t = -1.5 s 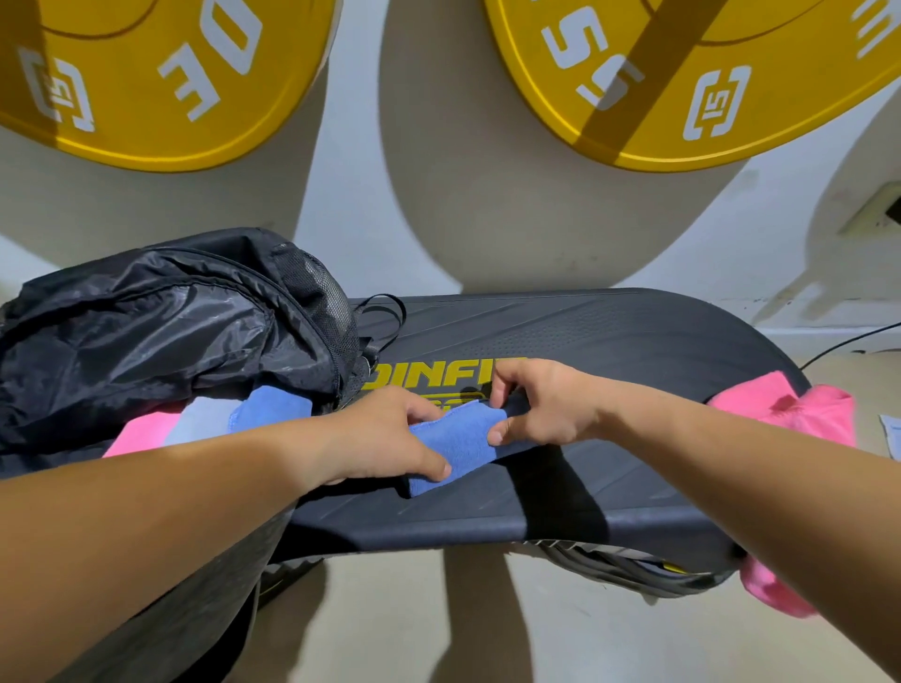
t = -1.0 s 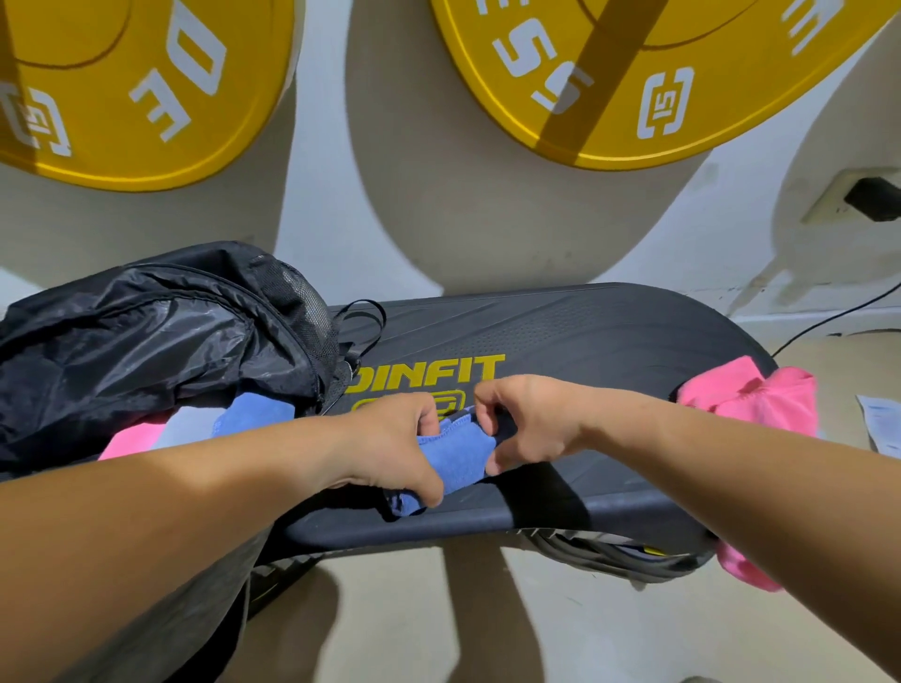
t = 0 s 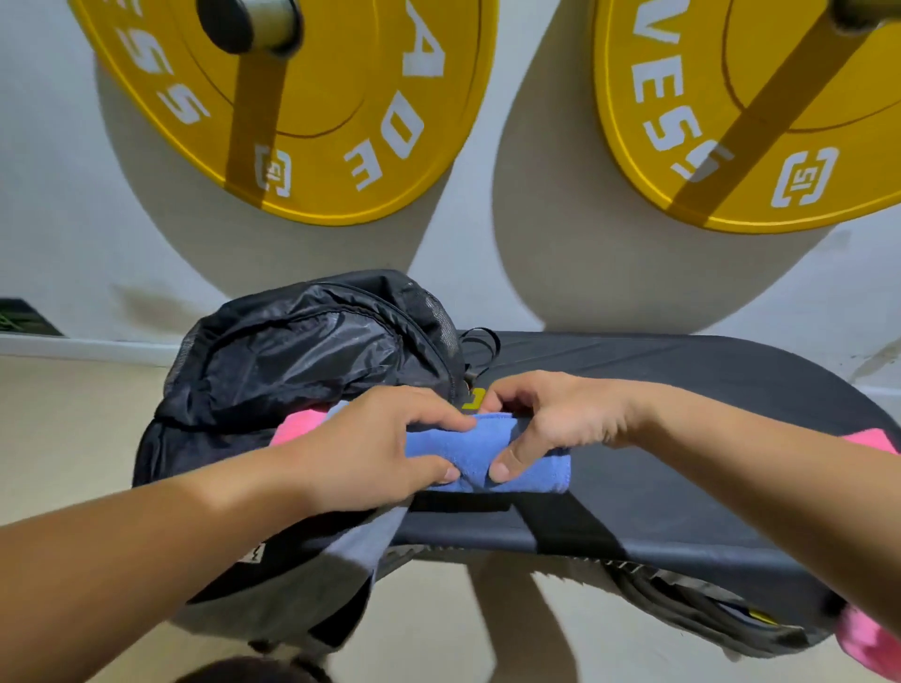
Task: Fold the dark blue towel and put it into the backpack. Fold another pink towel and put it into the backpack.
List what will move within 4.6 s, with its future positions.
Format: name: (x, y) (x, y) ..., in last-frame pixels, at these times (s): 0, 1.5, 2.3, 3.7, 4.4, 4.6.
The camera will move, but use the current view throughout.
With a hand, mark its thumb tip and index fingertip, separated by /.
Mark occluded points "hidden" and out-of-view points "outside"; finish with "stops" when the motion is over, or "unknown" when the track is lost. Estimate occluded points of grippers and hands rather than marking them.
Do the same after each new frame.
blue towel: (479, 453) (243, 443) (229, 456) stops
pink towel: (873, 535) (873, 535) (873, 535) (520, 507) (517, 507) (529, 496)
black and gray backpack: (296, 415) (303, 454) (291, 402) stops
left hand: (458, 469)/(472, 424) (223, 449)/(226, 440) (740, 440)/(737, 454) (505, 532)/(506, 528) (565, 528)/(532, 501) (566, 429)/(567, 419)
right hand: (497, 477)/(490, 436) (326, 379)/(333, 369) (784, 452)/(792, 450) (584, 520)/(603, 548) (582, 487)/(586, 475) (588, 383)/(594, 362)

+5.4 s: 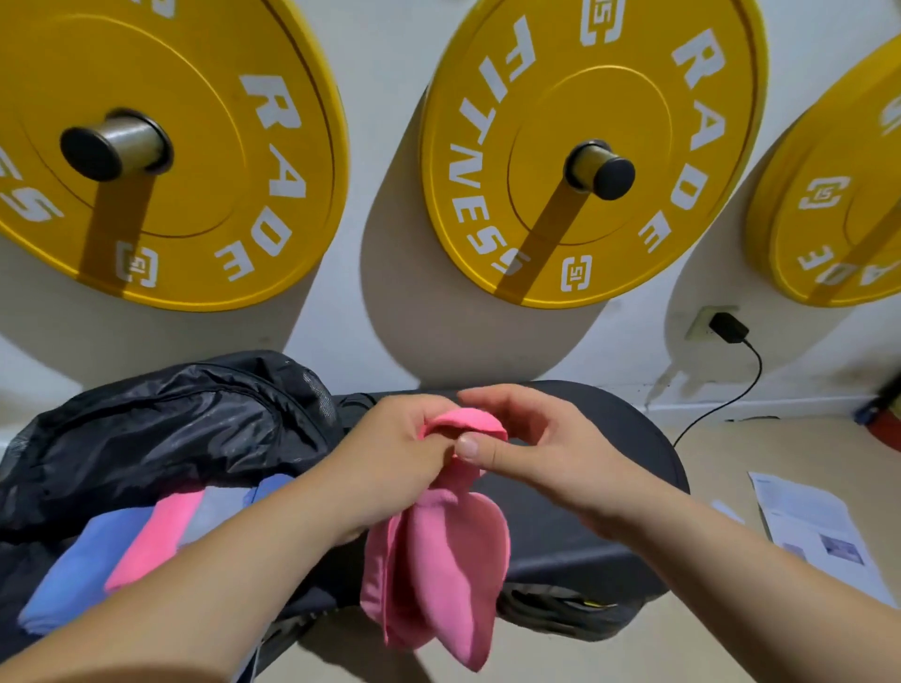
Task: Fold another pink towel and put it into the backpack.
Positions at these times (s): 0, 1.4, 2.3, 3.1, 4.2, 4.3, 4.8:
pink towel: (441, 535) (460, 493) (476, 471) (451, 523) (450, 516) (447, 514) (427, 537)
left hand: (464, 442)/(494, 439) (468, 434)/(462, 438) (455, 414)/(430, 441) (463, 427)/(489, 430) (446, 435)/(463, 438) (445, 439)/(470, 443) (385, 370)/(418, 364)
right hand: (461, 454)/(459, 405) (479, 417)/(491, 434) (520, 381)/(525, 406) (470, 432)/(462, 446) (492, 441)/(480, 417) (494, 446)/(484, 405) (468, 528)/(509, 496)

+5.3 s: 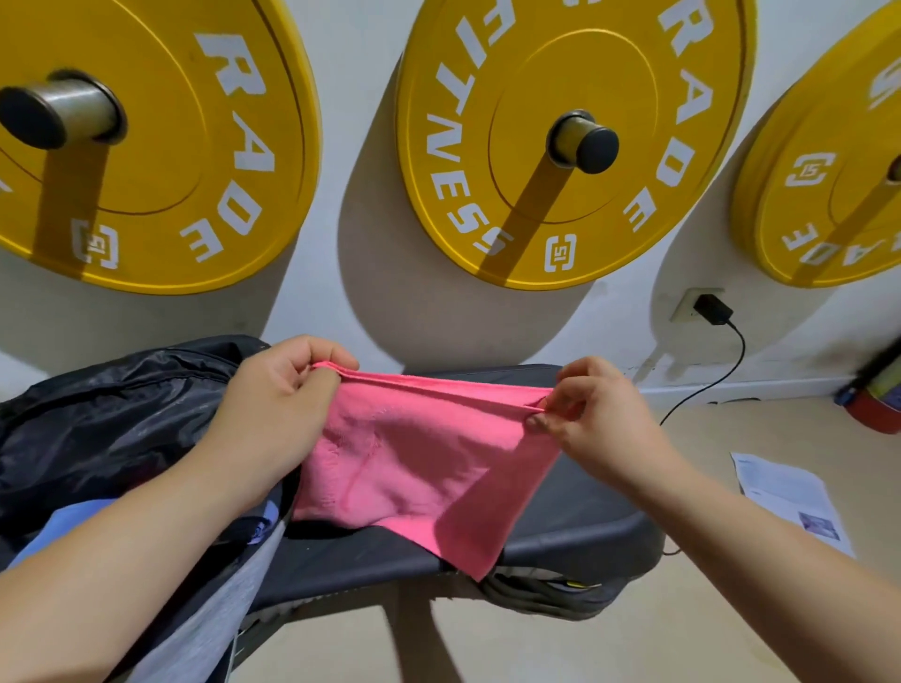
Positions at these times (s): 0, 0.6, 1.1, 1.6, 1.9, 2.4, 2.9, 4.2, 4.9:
pink towel: (425, 458) (433, 453) (428, 471) (441, 350) (443, 433) (439, 504) (437, 499) (429, 500) (435, 522)
left hand: (328, 372)/(359, 369) (319, 361)/(343, 350) (306, 354)/(323, 350) (310, 329)/(322, 315) (335, 465)/(349, 464) (325, 525)/(358, 526) (346, 528)/(343, 527) (308, 548)/(337, 520) (333, 529)/(326, 546)
right hand: (524, 424)/(540, 422) (562, 407)/(580, 403) (582, 396)/(581, 378) (574, 341)/(575, 336) (553, 457)/(563, 455) (533, 560)/(538, 555) (493, 553)/(505, 575) (550, 538)/(544, 520) (556, 484)/(559, 507)

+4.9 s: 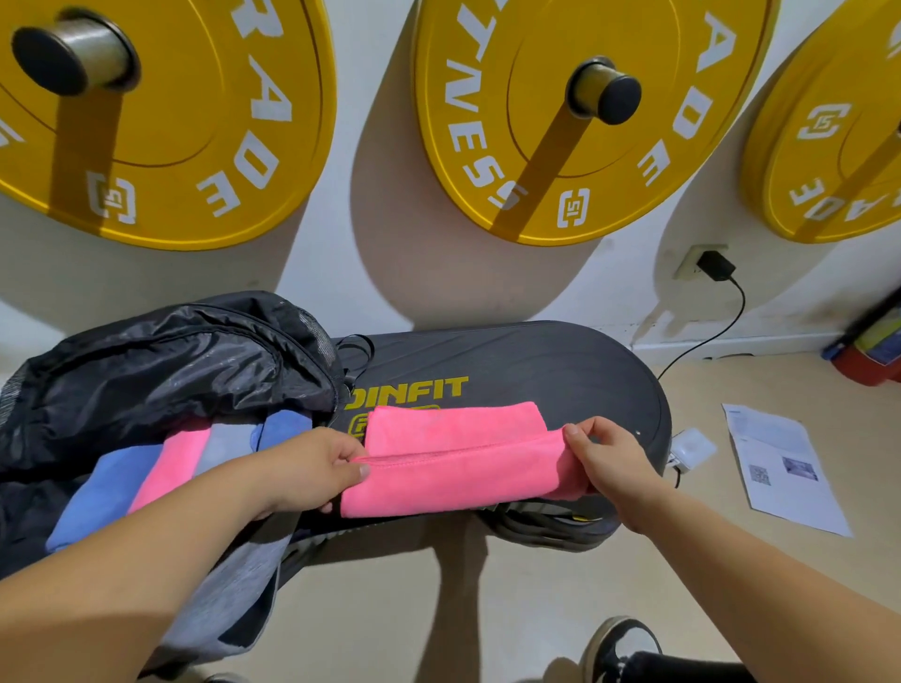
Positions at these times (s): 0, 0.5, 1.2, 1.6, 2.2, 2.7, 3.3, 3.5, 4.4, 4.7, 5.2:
pink towel: (459, 460) (461, 453) (464, 455) (456, 427) (452, 406) (444, 412) stops
left hand: (365, 468)/(361, 482) (370, 414)/(368, 424) (386, 469)/(376, 453) (380, 371)/(388, 360) (468, 481)/(460, 459) (433, 476)/(433, 473) (416, 464)/(415, 460) (431, 482)/(426, 471) (402, 476)/(423, 470) (410, 474)/(418, 462) (412, 479)/(414, 479)
right hand: (569, 427)/(572, 447) (543, 397)/(546, 410) (519, 415)/(527, 418) (512, 444)/(519, 445) (507, 462)/(512, 479) (473, 476)/(486, 464) (474, 452)/(475, 459) (474, 452)/(481, 454) (488, 461)/(484, 455) (482, 454)/(482, 454) (474, 462)/(480, 454)

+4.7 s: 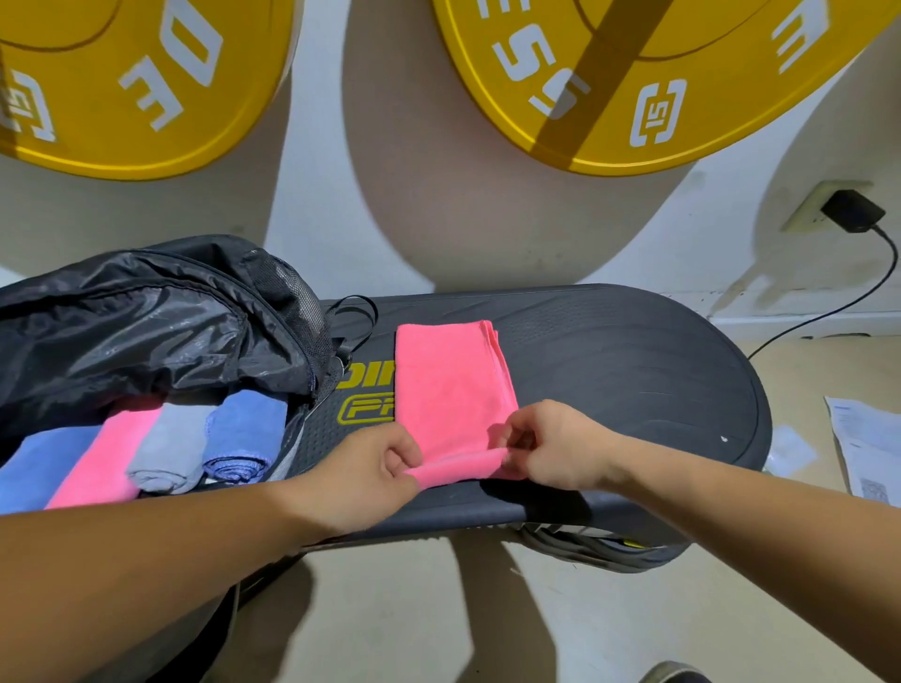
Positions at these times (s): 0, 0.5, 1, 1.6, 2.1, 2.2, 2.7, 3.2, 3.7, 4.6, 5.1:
pink towel: (453, 406) (451, 406) (450, 415) (451, 416) (454, 431) (453, 431) (450, 422) (459, 439) (455, 445) (450, 469) (363, 436)
left hand: (407, 482)/(418, 466) (408, 490)/(412, 488) (399, 471)/(416, 470) (410, 499)/(412, 488) (408, 467)/(416, 461) (403, 461)/(407, 452) (407, 479)/(428, 458) (415, 451)/(426, 452) (410, 449)/(426, 439) (414, 495)/(428, 459) (337, 450)/(364, 408)
right hand: (505, 461)/(506, 460) (493, 472)/(502, 461) (497, 448)/(504, 454) (489, 483)/(495, 458) (493, 439)/(498, 438) (494, 435)/(506, 436) (494, 465)/(499, 432) (486, 416)/(508, 417) (490, 441)/(503, 434) (469, 486)/(478, 451) (377, 440)/(373, 389)

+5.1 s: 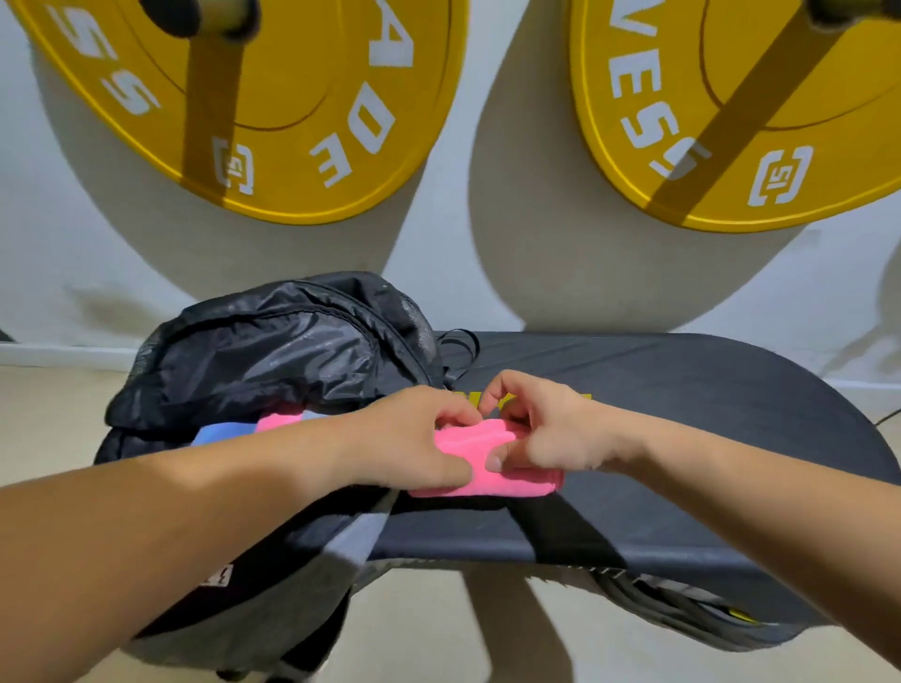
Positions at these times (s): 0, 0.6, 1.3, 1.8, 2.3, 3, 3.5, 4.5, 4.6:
pink towel: (481, 459) (62, 493) (130, 456) (134, 461) (134, 461) (134, 461) (134, 461) (172, 419) (170, 420)
black and gray backpack: (268, 423) (288, 461) (284, 439) (282, 460) (266, 445) (289, 448) (294, 439) (300, 429) (300, 429)
rolled pink towel: (280, 421) (280, 421) (280, 421) (280, 421) (280, 421) (255, 444) (268, 397) (228, 407) (228, 407)
rolled gray towel: (305, 449) (305, 449) (305, 449) (317, 446) (321, 396) (314, 414) stops
rolled dark blue towel: (365, 451) (365, 451) (365, 451) (365, 451) (363, 413) (367, 427) stops
left hand: (462, 469)/(483, 433) (64, 515)/(51, 516) (119, 456)/(124, 467) (301, 470)/(308, 445) (340, 430)/(343, 417) (265, 500)/(259, 473) (254, 417)/(262, 402) (168, 431)/(167, 427) (166, 431)/(155, 442)
right hand: (492, 464)/(489, 417) (254, 427)/(272, 396) (249, 342)/(271, 353) (348, 417)/(364, 385) (335, 342)/(346, 351) (294, 392)/(302, 364) (268, 355)/(274, 355) (230, 362)/(239, 360) (233, 362)/(242, 361)

